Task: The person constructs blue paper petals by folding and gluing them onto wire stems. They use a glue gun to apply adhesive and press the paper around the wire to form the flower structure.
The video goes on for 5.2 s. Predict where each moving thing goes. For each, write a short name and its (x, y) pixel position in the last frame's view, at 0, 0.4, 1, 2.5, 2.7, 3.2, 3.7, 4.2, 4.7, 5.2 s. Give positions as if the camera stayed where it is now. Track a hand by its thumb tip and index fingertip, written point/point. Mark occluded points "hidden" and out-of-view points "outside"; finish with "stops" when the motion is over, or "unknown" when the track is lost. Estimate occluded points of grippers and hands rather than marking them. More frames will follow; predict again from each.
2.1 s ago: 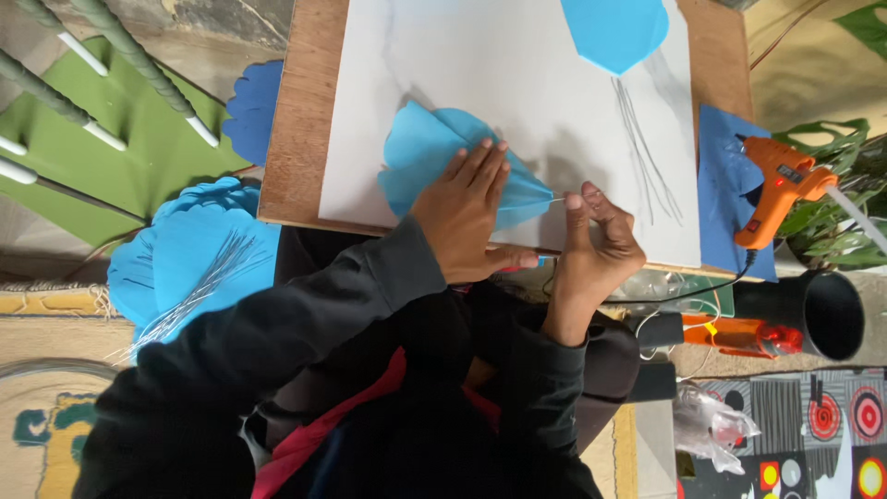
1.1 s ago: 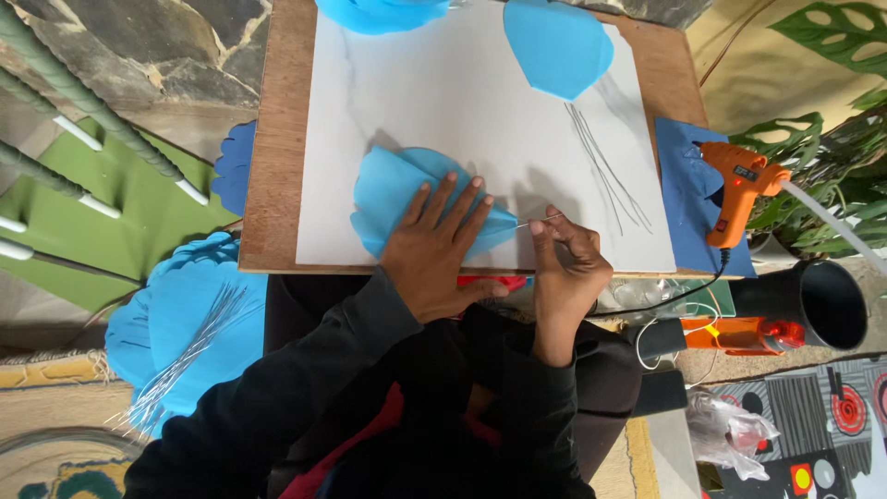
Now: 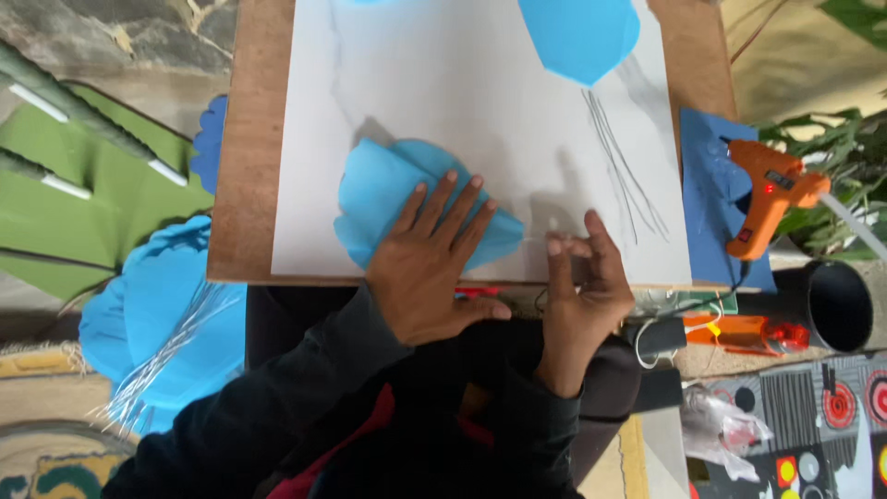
left hand: (514, 322)/(497, 201) (511, 315)/(490, 199) (513, 310)/(496, 201) (508, 322)/(494, 210) (505, 322)/(500, 210) (508, 318)/(506, 221) (511, 323)/(502, 220) (521, 310)/(497, 215) (519, 320)/(508, 220) (518, 324)/(512, 225)
right hand: (551, 243)/(598, 215) (553, 238)/(591, 215) (551, 238)/(596, 217) (516, 195)/(515, 197) (513, 195)/(518, 196) (499, 195)/(514, 193) (504, 198)/(511, 191) (554, 248)/(550, 234) (545, 245)/(542, 227) (551, 248)/(546, 234)

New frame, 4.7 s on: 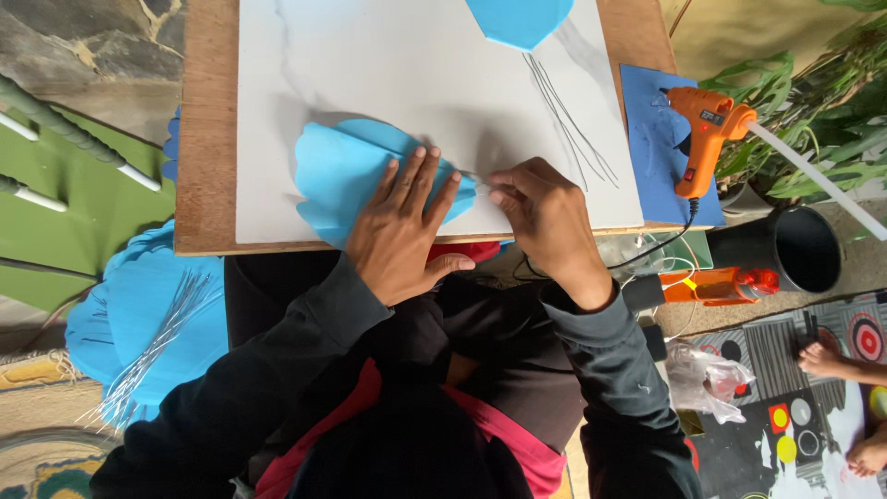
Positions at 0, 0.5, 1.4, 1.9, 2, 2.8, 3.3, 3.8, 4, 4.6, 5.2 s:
left hand: (478, 268)/(458, 174) (478, 271)/(460, 177) (490, 267)/(455, 180) (497, 269)/(463, 175) (496, 268)/(463, 175) (493, 261)/(441, 160) (461, 259)/(394, 156) (454, 260)/(388, 154) (434, 265)/(370, 149) (433, 271)/(369, 153) (414, 282)/(356, 153)
right hand: (494, 193)/(489, 178) (499, 195)/(493, 183) (506, 196)/(504, 191) (502, 189)/(499, 183) (500, 191)/(496, 182) (507, 187)/(504, 185) (509, 182)/(510, 183) (507, 178)/(508, 180) (509, 178)/(510, 182) (509, 170)/(513, 172) (519, 165)/(519, 168)

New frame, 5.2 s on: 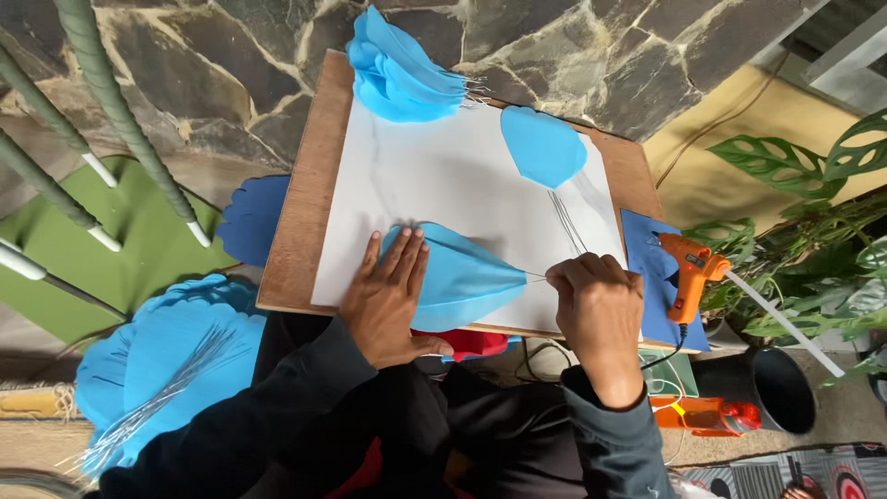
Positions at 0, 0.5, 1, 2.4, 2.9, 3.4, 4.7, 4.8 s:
blue paper petal with wire ribs: (443, 277) (444, 279) (449, 276) (455, 195) (455, 177) (523, 243) (409, 159) (406, 148)
left hand: (454, 363)/(426, 249) (458, 363)/(427, 251) (457, 362)/(430, 243) (500, 308)/(495, 324) (491, 295)/(484, 322) (514, 339)/(514, 342) (468, 293)/(464, 301) (483, 282)/(483, 282)
right hand: (552, 278)/(553, 280) (557, 280)/(557, 282) (559, 288)/(562, 284) (544, 381)/(546, 354) (539, 383)/(534, 364) (543, 299)/(535, 296) (709, 403)/(712, 403) (602, 400)/(588, 369)

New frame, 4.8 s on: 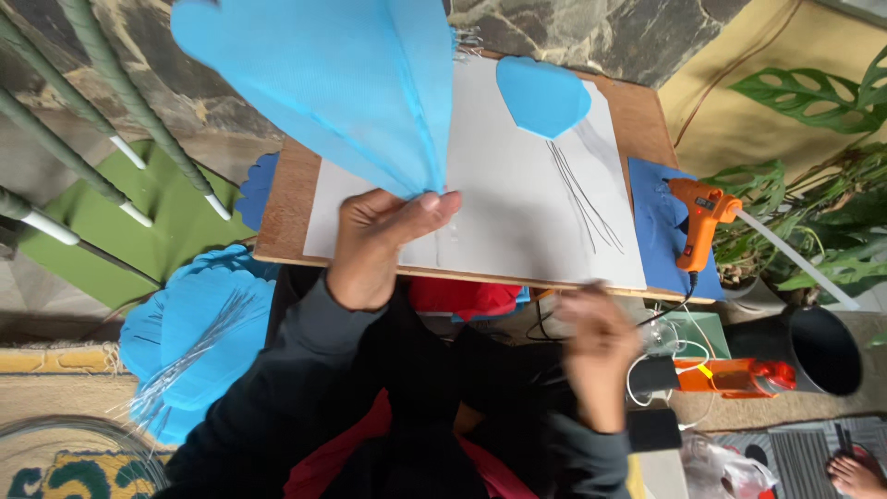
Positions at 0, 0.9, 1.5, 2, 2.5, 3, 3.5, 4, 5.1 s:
blue paper petal with wire ribs: (346, 72) (445, 199) (465, 211) (470, 202) (480, 202) (455, 194) (446, 189) (428, 191) (481, 152)
left hand: (438, 206)/(440, 207) (487, 341)/(500, 322) (481, 287)/(454, 199) (482, 290)/(452, 199) (484, 293)/(456, 200) (485, 308)/(453, 201) (487, 309)/(451, 199) (484, 306)/(450, 198) (502, 293)/(496, 257)
right hand: (585, 334)/(570, 303) (542, 233)/(537, 230) (544, 233)/(541, 223) (544, 220)/(542, 208) (545, 213)/(538, 207) (541, 209)/(535, 207) (539, 200)/(527, 205) (537, 199)/(525, 203) (580, 239)/(577, 215)

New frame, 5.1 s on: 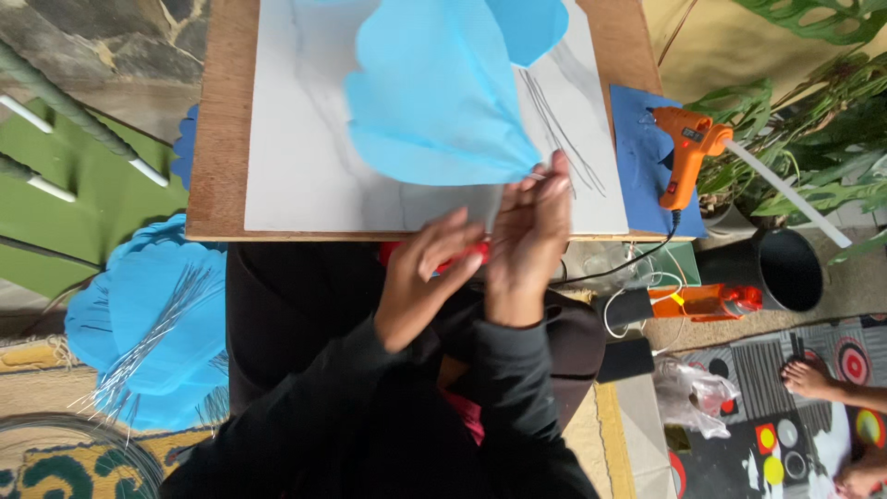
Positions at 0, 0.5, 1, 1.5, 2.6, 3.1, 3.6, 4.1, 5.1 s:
blue paper petal with wire ribs: (437, 94) (371, 76) (410, 63) outside outside outside outside stops
flat blue paper petal: (531, 24) (531, 24) (531, 24) (531, 24) (531, 24) (531, 24) (531, 24) (531, 24) (502, 3)
left hand: (478, 257)/(469, 215) (454, 144)/(444, 123) (466, 153)/(458, 132) (324, 143)/(307, 103) (326, 142)/(307, 105) (324, 142)/(307, 103) (320, 149)/(301, 116) (328, 154)/(307, 121) (326, 156)/(311, 127)
right hand: (562, 186)/(557, 158) (514, 225)/(518, 185) (457, 209)/(466, 200) (527, 33)/(522, 27) outside outside (535, 2)/outside (507, 61)/(508, 54) (509, 44)/(537, 34)

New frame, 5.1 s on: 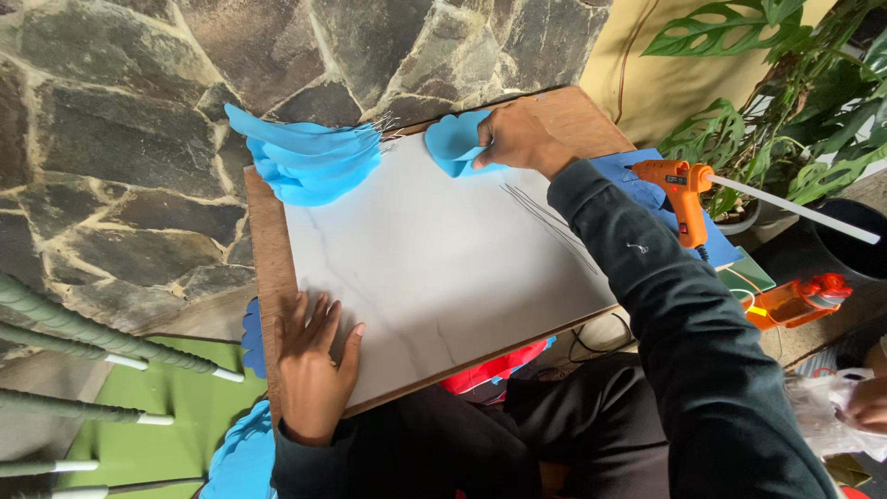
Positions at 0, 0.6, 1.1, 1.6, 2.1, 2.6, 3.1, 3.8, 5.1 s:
flat blue paper petal: (460, 141) (478, 100) (478, 62) (443, 165) (441, 202) (446, 296) stops
thin silver wire: hidden hidden hidden hidden hidden hidden hidden (549, 217) (512, 347)
left hand: (359, 329)/(340, 308) (459, 268)/(454, 213) (462, 174)/(402, 122) (377, 228)/(370, 183) (359, 232)/(344, 198) (392, 335)/(410, 327) (420, 357)/(425, 320) (425, 355)/(420, 322) (485, 299)/(478, 286)
right hand: (478, 167)/(498, 153) (502, 82)/(500, 76) (522, 34)/(540, 29) (531, 107)/(550, 106) (530, 171)/(541, 159) (523, 283)/(503, 289) (554, 276)/(535, 269) (584, 246)/(592, 249) (542, 404)/(534, 390)

